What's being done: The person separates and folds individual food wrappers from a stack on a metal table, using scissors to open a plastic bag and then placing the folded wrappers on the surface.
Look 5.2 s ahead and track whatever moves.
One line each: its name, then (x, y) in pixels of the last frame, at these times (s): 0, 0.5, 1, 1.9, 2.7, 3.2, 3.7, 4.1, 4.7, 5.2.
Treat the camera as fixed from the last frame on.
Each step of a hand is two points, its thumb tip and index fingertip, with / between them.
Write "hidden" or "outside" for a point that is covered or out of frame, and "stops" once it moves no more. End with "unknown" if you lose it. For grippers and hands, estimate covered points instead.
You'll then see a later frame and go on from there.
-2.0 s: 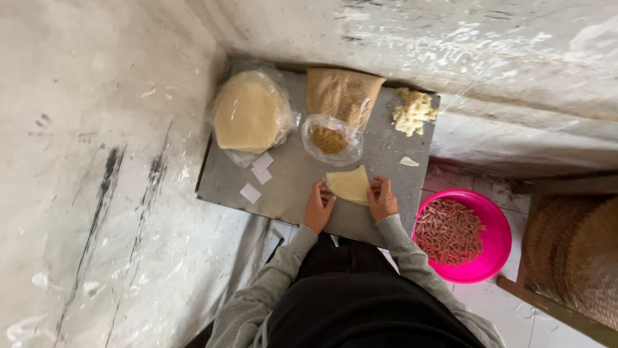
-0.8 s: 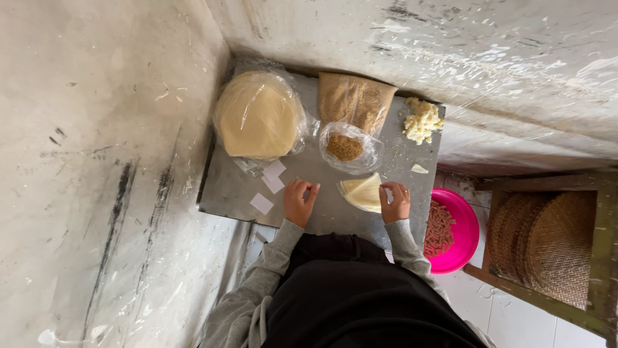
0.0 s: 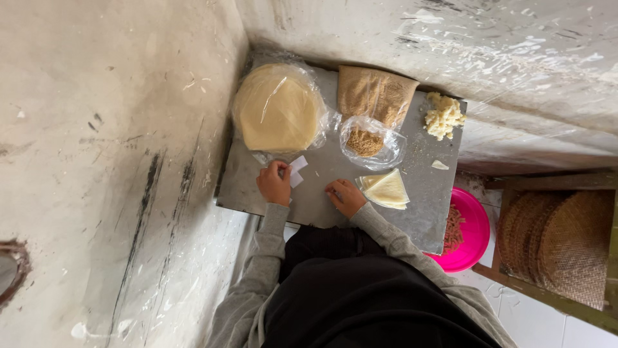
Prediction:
small white paper card: (295, 179) (358, 180) (378, 177) (393, 185) (389, 191) (395, 182) (394, 184) (400, 185) (398, 180) (397, 178)
left hand: (291, 167)/(284, 168) (350, 179)/(350, 174) (376, 177)/(377, 174) (391, 184)/(389, 184) (386, 186)/(384, 186) (403, 183)/(398, 180) (403, 186)/(398, 183) (405, 186)/(400, 183) (395, 184)/(397, 178) (397, 178)/(395, 178)
right hand: (330, 194)/(328, 191) (362, 185)/(365, 169) (385, 188)/(391, 171) (405, 184)/(407, 180) (402, 183)/(399, 179) (404, 179)/(402, 175) (404, 181)/(404, 178) (404, 181)/(408, 183) (401, 180)/(406, 182) (398, 180)/(402, 179)

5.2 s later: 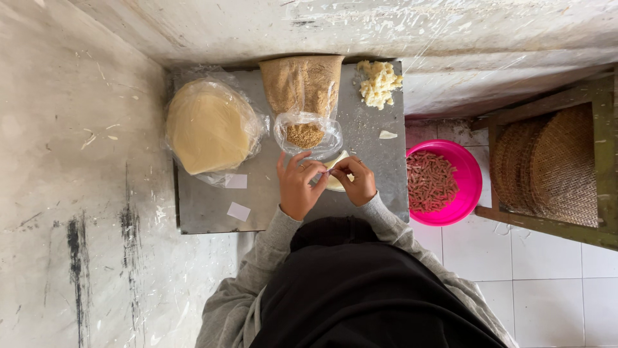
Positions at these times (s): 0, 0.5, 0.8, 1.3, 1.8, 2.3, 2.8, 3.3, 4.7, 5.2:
small white paper card: (327, 172) (326, 175) (324, 154) (326, 146) (329, 139) stops
pale triangular pastry wrapper: (336, 169) (336, 169) (336, 169) (336, 169) (336, 169) (386, 165) (401, 167) (387, 170) (341, 180) (330, 181)
left hand: (326, 172)/(322, 173) (325, 175)/(321, 174) (310, 177)/(302, 166) (306, 183)/(301, 176) (318, 184)/(312, 183) (351, 172)/(347, 167) (342, 174)/(335, 173) (337, 174)/(331, 174) (331, 180)/(326, 180) (329, 181)/(324, 181)
right hand: (334, 171)/(337, 169) (330, 178)/(330, 172) (335, 155)/(336, 153) (334, 144)/(334, 143) (364, 157)/(364, 158) (370, 175)/(374, 169) (377, 159)/(377, 154) (393, 123)/(382, 102) (368, 166)/(351, 164) (358, 184)/(346, 164)

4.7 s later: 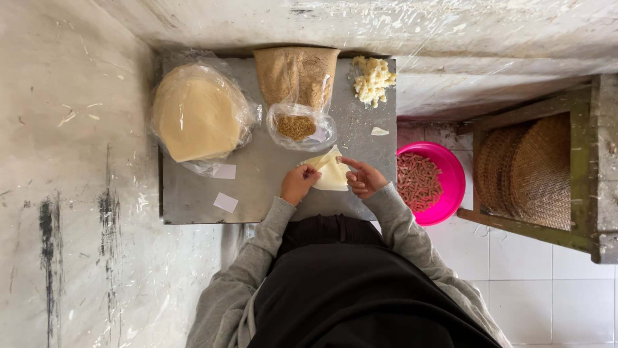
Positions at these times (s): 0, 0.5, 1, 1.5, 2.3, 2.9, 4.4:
right hand: (357, 163)/(340, 159) (346, 180)/(336, 160) (354, 180)/(342, 162) (346, 187)/(328, 168) (354, 174)/(341, 157) (351, 185)/(335, 166) (334, 196)/(332, 174)

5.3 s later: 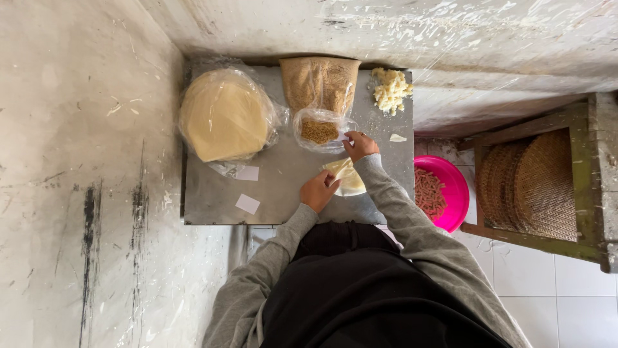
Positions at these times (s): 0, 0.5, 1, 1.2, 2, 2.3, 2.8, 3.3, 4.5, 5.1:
small white paper card: (344, 136) (351, 143) (345, 144) (352, 169) (380, 164) (392, 162) stops
pale triangular pastry wrapper: (346, 177) (346, 176) (346, 174) (347, 173) (351, 174) (353, 172) (353, 169) (354, 168) (353, 165) (353, 163)
left hand: (340, 182)/(331, 180) (339, 181)/(333, 178) (339, 183)/(333, 177) (338, 184)/(332, 178) (339, 184)/(334, 179) (340, 186)/(335, 175) (343, 193)/(344, 179) (345, 179)/(345, 176) (348, 173)/(342, 170) (348, 169)/(345, 168)
right hand: (344, 142)/(347, 136) (347, 142)/(347, 140) (354, 151)/(355, 147) (361, 175)/(361, 171) (372, 180)/(367, 177) (393, 173)/(404, 165) (362, 181)/(366, 179) (353, 189)/(356, 179) (354, 175)/(358, 174) (354, 174)/(355, 171)

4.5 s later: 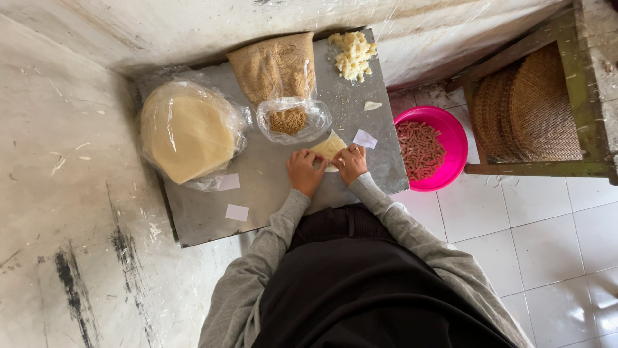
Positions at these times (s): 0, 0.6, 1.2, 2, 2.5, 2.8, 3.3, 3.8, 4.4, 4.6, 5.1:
pale triangular pastry wrapper: (330, 152) (329, 150) (329, 150) (324, 150) (338, 143) (418, 137) hidden hidden hidden hidden hidden
left hand: (326, 161)/(320, 160) (325, 158)/(321, 157) (321, 152)/(312, 146) (323, 164)/(312, 153) (323, 167)/(311, 159) (324, 166)/(312, 163) (325, 168)/(315, 163) (322, 168)/(309, 162) (320, 166)/(309, 161) (318, 170)/(308, 163) (322, 173)/(311, 165)
right hand: (334, 161)/(338, 158) (334, 160)/(333, 157) (339, 169)/(332, 155) (336, 151)/(331, 141) (345, 145)/(344, 135) (424, 135)/(423, 129) (379, 121)/(376, 112) (373, 101)/(357, 82) (355, 149)/(336, 140) (352, 154)/(332, 144) (349, 163)/(331, 149)

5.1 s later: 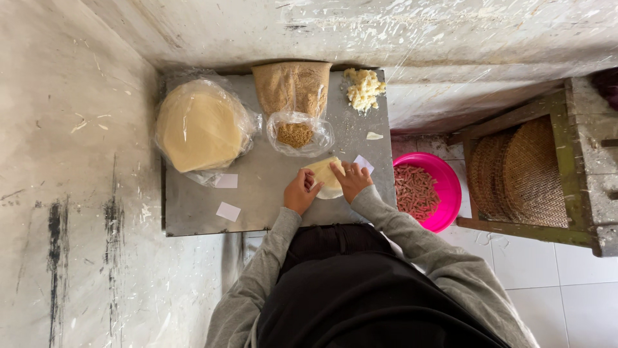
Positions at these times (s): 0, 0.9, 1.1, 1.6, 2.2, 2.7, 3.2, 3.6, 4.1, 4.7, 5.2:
small white paper card: (364, 163) (364, 163) (364, 163) (364, 163) (364, 163) (364, 163) (348, 155) (310, 137) (309, 136) (325, 171) hidden
right hand: (348, 181)/(333, 164) (343, 183)/(329, 164) (350, 185)/(333, 168) (344, 182)/(328, 165) (355, 189)/(335, 172) (365, 175)/(352, 173) (355, 162)/(357, 154) (318, 139)/(316, 137) (319, 139)/(319, 135) (338, 174)/(337, 170) (341, 190)/(338, 188)

